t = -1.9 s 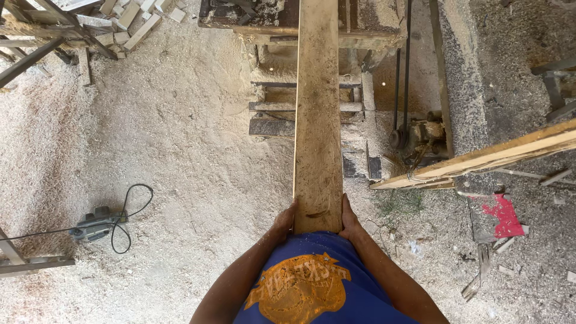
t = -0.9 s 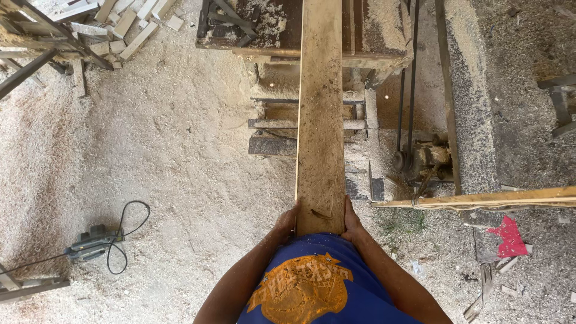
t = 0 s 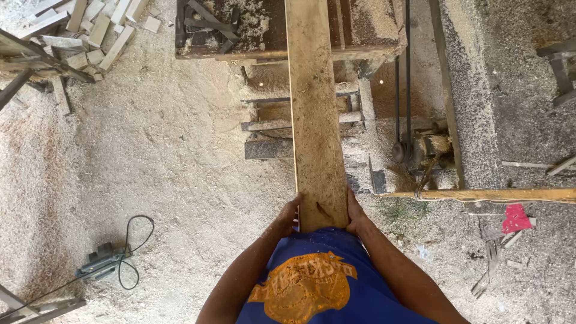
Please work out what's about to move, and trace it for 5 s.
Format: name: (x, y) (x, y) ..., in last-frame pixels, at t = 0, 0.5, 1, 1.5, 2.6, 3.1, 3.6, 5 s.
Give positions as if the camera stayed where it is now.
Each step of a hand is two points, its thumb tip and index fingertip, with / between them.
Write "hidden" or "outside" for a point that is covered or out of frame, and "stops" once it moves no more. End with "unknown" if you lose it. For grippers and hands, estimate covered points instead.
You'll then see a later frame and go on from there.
wide wooden plank: (314, 110) (316, 99) (311, 86) (311, 71) (391, 28) (391, 28) (391, 28) outside
left hand: (300, 192)/(308, 211) (299, 186)/(309, 202) (296, 167)/(306, 181) (294, 151)/(305, 164) (158, 109)/(152, 111) (158, 18)/(157, 19) outside outside
right hand: (347, 183)/(323, 197) (345, 175)/(321, 186) (343, 159)/(322, 170) (343, 143)/(322, 154) (180, 104)/(191, 100) (169, 8)/(177, 12) outside outside

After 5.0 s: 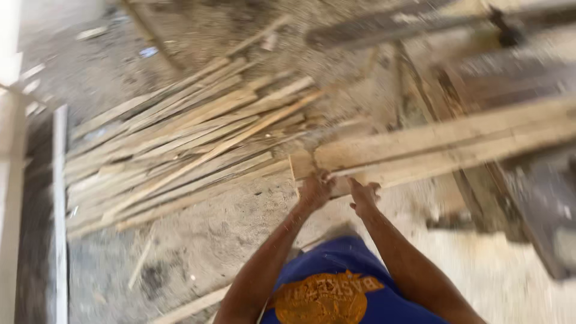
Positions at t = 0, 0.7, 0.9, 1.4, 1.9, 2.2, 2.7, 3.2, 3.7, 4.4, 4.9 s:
wide wooden plank: (441, 137) (408, 163) (407, 161) (391, 163) (385, 164) (378, 165) (369, 166) (354, 169) (344, 170) (330, 173) (321, 176)
narrow wooden strip: (459, 158) (429, 190) (418, 193) (403, 198) (400, 199) (395, 200) (386, 200) (373, 202) (369, 205) (357, 208) (349, 210)
left hand: (338, 182)/(332, 180) (337, 188)/(334, 159) (335, 189)/(336, 161) (339, 186)/(332, 172) (328, 189)/(321, 176) (321, 190)/(316, 178) (310, 193)/(307, 175) (298, 195)/(294, 175) (284, 198)/(282, 179) (269, 202)/(270, 183) (255, 206)/(257, 191)
right hand: (351, 179)/(380, 187) (344, 191)/(363, 218) (339, 205)/(350, 197) (351, 189)/(350, 217) (341, 193)/(340, 218) (335, 195)/(335, 219) (322, 196)/(345, 221) (310, 200)/(310, 225) (297, 206)/(296, 226) (284, 211)/(280, 232) (269, 215)/(268, 240)

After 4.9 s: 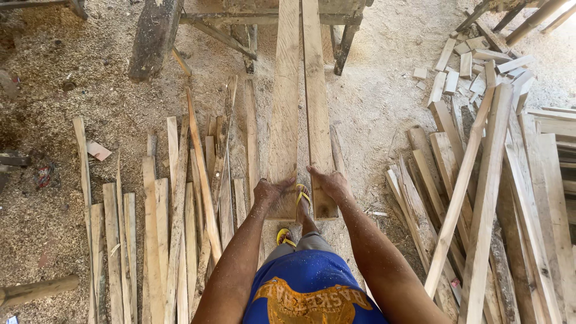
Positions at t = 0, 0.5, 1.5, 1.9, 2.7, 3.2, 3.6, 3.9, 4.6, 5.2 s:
wide wooden plank: (286, 106) (284, 123) (279, 164) (281, 179) (280, 220) (270, 236) (275, 223) (280, 191) (274, 100) (286, 114)
narrow wooden strip: (317, 106) (318, 116) (318, 145) (321, 152) (323, 178) (335, 196) (335, 203) (336, 194) (323, 182) (342, 204)
left hand: (297, 180)/(276, 186) (296, 194)/(269, 200) (296, 222)/(266, 220) (296, 239)/(272, 241) (296, 273)/(267, 270) (264, 294)/(257, 296) (270, 280)/(263, 292) (275, 243)/(271, 261) (290, 140)/(259, 132) (363, 269)/(365, 267)
right hand: (308, 170)/(328, 185) (309, 183)/(328, 197) (309, 209)/(330, 218) (312, 223)/(330, 233) (315, 254)/(339, 256) (328, 279)/(347, 283) (330, 294)/(335, 286) (336, 289)/(359, 290) (342, 301)/(354, 308) (370, 267)/(394, 259)

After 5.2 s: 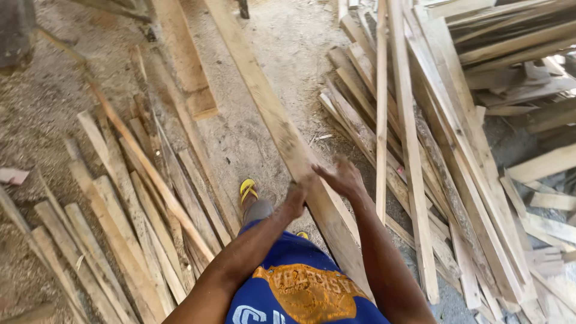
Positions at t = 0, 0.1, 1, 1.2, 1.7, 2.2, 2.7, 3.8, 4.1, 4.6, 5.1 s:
wide wooden plank: (184, 50) (184, 50) (185, 29) (182, 22) (139, 52) stops
narrow wooden strip: (279, 131) (277, 121) (272, 93) (265, 88) (273, 111) (303, 139) (380, 144) (395, 41) (395, 41) hidden hidden
left hand: (312, 176)/(316, 176) (321, 191)/(322, 189) (219, 120)/(222, 117) (213, 104)/(212, 102) (247, 53)/(256, 67) (277, 59)/(273, 72) (385, 82)/(379, 92) (276, 24)/(277, 32) (271, 18)/(272, 30) outside outside
right hand: (314, 169)/(336, 158) (295, 162)/(319, 141) (306, 198)/(326, 167) (305, 193)/(322, 168) (296, 174)/(310, 159) (350, 211)/(361, 182) (453, 239)/(457, 222) (356, 75)/(353, 72) (341, 36)/(337, 35) outside outside

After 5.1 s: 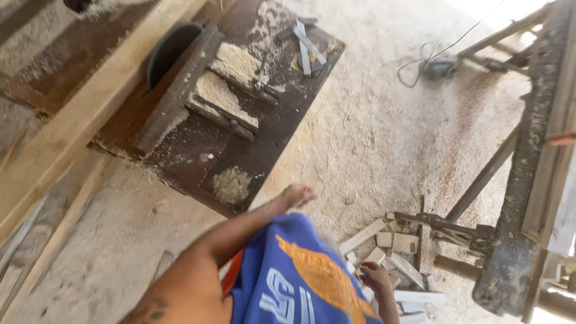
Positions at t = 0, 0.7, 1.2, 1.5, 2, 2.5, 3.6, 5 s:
wide wooden plank: (85, 108) (85, 108) (85, 108) (85, 108) (85, 108) (213, 40) outside outside
left hand: (318, 202)/(312, 203) (353, 101)/(344, 103) (336, 30)/(329, 38) outside/(314, 6) outside/(291, 5) outside/(263, 14) outside outside
right hand: (356, 267)/(355, 266) (394, 99)/(396, 102) (404, 54)/(406, 58) (381, 15)/(382, 21) outside outside/(256, 3) outside outside

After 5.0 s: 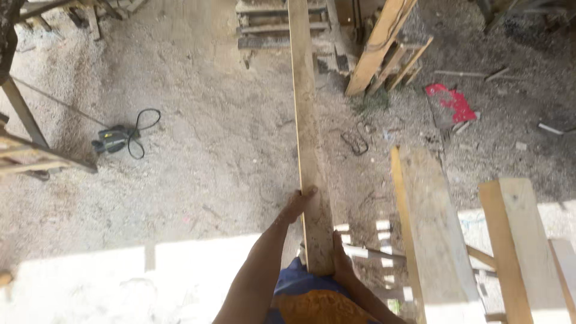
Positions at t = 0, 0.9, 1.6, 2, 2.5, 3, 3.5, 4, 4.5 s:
wide wooden plank: (307, 126) (297, 135) (295, 147) (293, 136) (295, 140) (294, 140) (291, 143) (290, 142) (290, 137)
left hand: (318, 190)/(309, 196) (315, 210)/(309, 212) (311, 239)/(309, 241) (313, 234)/(301, 234) (311, 233)/(300, 236) (311, 230)/(299, 234) (307, 229)/(299, 231) (305, 225)/(298, 229) (304, 219)/(298, 222)
right hand: (339, 237)/(327, 243) (335, 253)/(324, 260) (329, 247)/(314, 253) (329, 242)/(315, 251) (327, 240)/(311, 246) (327, 238)/(311, 248) (323, 236)/(308, 244) (321, 232)/(305, 238) (318, 226)/(299, 232)

